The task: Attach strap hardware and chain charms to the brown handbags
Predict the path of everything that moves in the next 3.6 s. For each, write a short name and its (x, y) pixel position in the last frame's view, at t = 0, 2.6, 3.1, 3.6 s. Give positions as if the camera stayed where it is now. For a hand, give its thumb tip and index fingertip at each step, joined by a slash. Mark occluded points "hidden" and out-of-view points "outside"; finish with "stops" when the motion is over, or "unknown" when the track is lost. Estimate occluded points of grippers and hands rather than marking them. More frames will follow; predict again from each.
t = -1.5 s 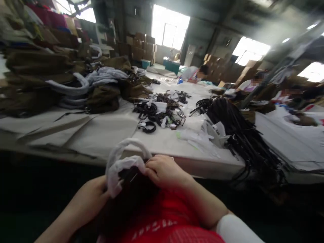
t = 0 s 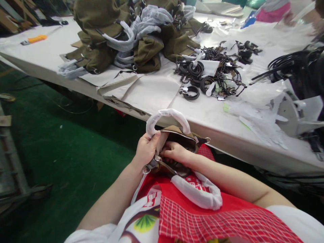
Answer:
right hand: (161, 154)/(158, 154) (261, 118)/(258, 118) (248, 124)/(246, 125) (249, 112)/(244, 114)

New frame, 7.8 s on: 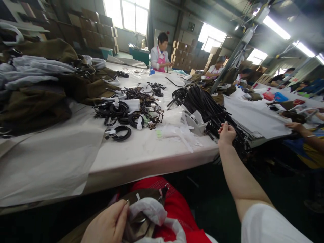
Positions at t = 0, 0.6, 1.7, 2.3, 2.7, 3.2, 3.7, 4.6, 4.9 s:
brown handbag with wrapped handles: (134, 217) hidden outside outside outside outside (91, 234) (118, 204) (118, 202)
coiled black shoulder strap: (120, 133) (120, 133) (120, 133) (120, 133) (120, 133) (120, 133) (120, 133) (120, 133) (133, 140)
thin clear plastic loop fastener: hidden hidden hidden (112, 224) (112, 225) (99, 226) (102, 197) (121, 191) (128, 179)
right hand: (223, 121)/(212, 126) (185, 135)/(187, 138) (132, 197)/(120, 192) (120, 222)/(121, 229) (117, 223)/(121, 228) (105, 225)/(111, 226) (102, 221)/(108, 238) (126, 201)/(127, 218) (131, 189)/(135, 204)

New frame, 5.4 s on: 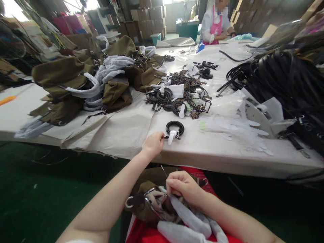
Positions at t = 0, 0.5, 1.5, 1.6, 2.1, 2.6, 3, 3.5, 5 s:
brown handbag with wrapped handles: (154, 194) (153, 186) (150, 194) (150, 194) (150, 195) (137, 193) stops
coiled black shoulder strap: (174, 130) (166, 143) (163, 152) (163, 153) (163, 155) (163, 155) (150, 176) stops
thin clear plastic loop fastener: (165, 173) (163, 162) (161, 169) (161, 170) (160, 171) (164, 168) (165, 183) (163, 181) (158, 195)
left hand: (163, 140)/(165, 140) (160, 157)/(163, 153) (158, 166)/(162, 161) (159, 168)/(163, 162) (160, 170)/(164, 166) (163, 165)/(163, 166) (159, 168)/(158, 171) (157, 177)/(157, 177) (155, 197)/(160, 204)
right hand: (166, 180)/(170, 193) (164, 169)/(168, 178) (163, 177)/(166, 186) (163, 176)/(166, 186) (163, 179)/(168, 186) (164, 177)/(168, 187) (173, 195)/(173, 190) (170, 184)/(173, 183) (159, 200)/(159, 199)

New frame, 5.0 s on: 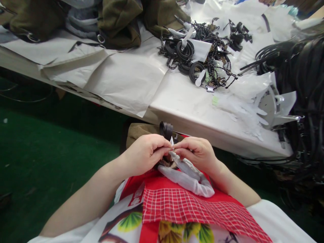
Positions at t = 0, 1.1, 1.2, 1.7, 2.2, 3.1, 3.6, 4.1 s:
brown handbag with wrapped handles: (148, 143) (148, 143) (148, 143) (148, 143) (148, 143) (154, 161) (154, 159) hidden
coiled black shoulder strap: (166, 130) (166, 130) (166, 130) (166, 130) (166, 130) (197, 158) (202, 193) (194, 230)
left hand: (170, 149)/(173, 154) (172, 147)/(170, 157) (172, 147)/(169, 156) (172, 147)/(168, 156) (168, 143)/(165, 152) (162, 160)/(158, 152) (157, 178)/(157, 175) unknown
right hand: (174, 151)/(171, 151) (176, 154)/(174, 153) (175, 154)/(174, 152) (173, 152)/(174, 152) (171, 143)/(169, 145) (194, 151)/(195, 149) (199, 177)/(199, 177) (192, 212)/(184, 214)

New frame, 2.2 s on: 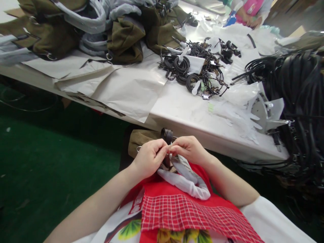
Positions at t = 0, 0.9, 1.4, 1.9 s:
brown handbag with wrapped handles: (148, 147) (156, 164) (155, 161) hidden
coiled black shoulder strap: (168, 136) (193, 154) (198, 185) (190, 206)
left hand: (168, 146)/(166, 155) (163, 163)/(159, 156) (158, 180)/(159, 177) unknown
right hand: (171, 146)/(169, 148) (191, 150)/(192, 148) (196, 174)/(196, 173) (190, 201)/(183, 202)

